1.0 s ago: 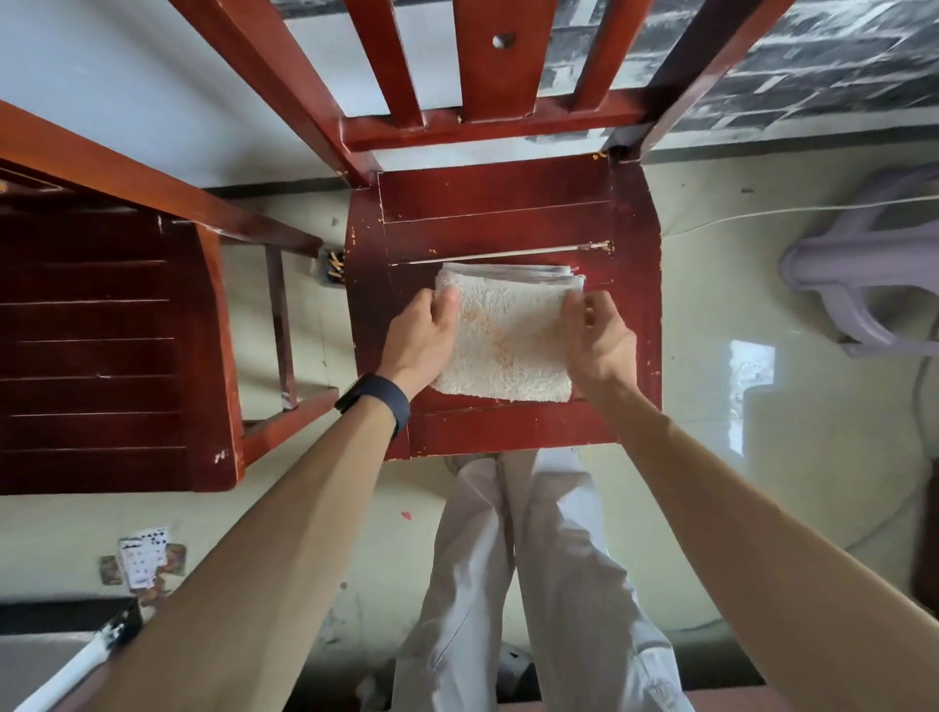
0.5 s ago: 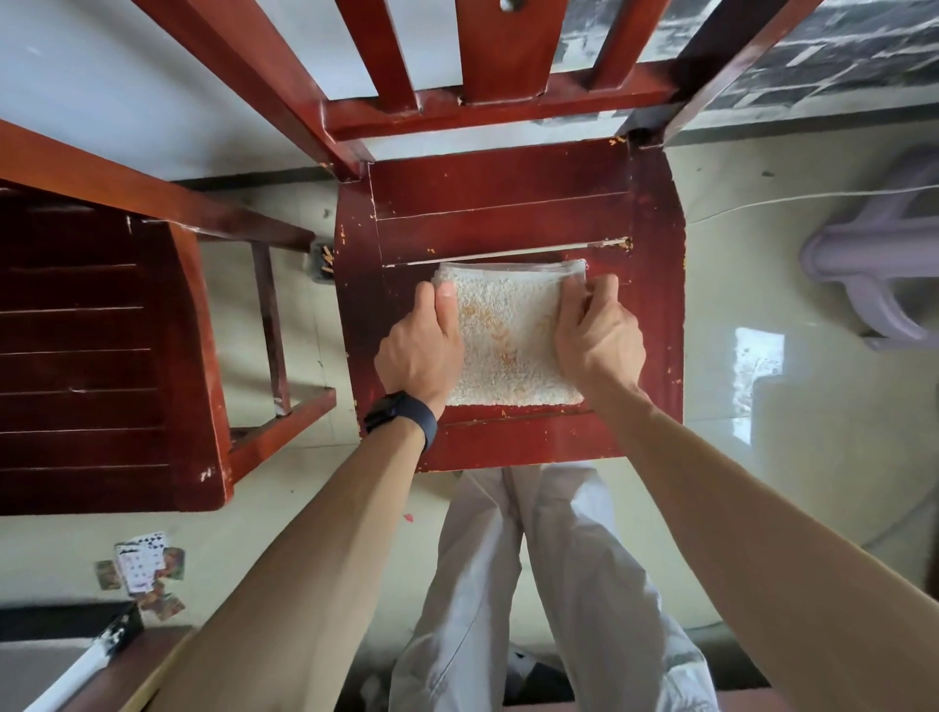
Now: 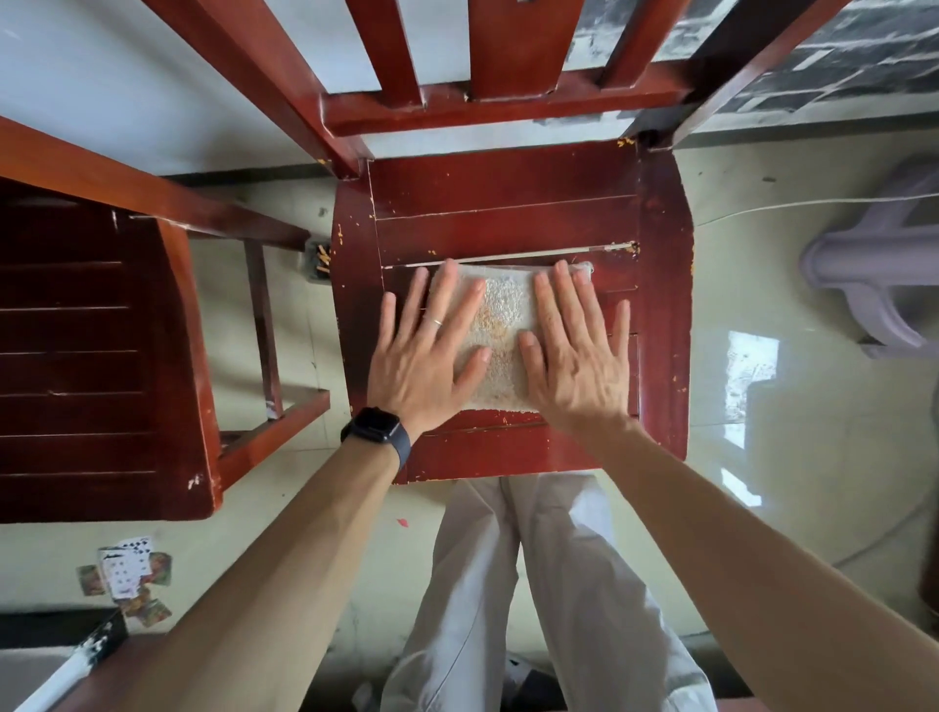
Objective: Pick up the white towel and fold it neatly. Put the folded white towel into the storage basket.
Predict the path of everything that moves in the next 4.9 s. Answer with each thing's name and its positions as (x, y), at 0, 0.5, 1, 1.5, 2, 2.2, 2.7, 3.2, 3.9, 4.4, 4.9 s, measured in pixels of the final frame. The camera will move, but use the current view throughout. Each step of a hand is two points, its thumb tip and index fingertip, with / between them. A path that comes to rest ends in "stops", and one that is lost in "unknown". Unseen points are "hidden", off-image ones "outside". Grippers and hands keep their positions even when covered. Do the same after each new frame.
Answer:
folded white towel: (505, 336) (509, 339) (507, 348) (752, 526) hidden hidden hidden hidden outside outside outside
left hand: (481, 349)/(471, 282) (417, 337)/(392, 310) (459, 342)/(444, 336) (692, 544)/(503, 353) unknown
right hand: (529, 330)/(545, 275) (585, 332)/(604, 315) (550, 340)/(567, 340) outside unknown

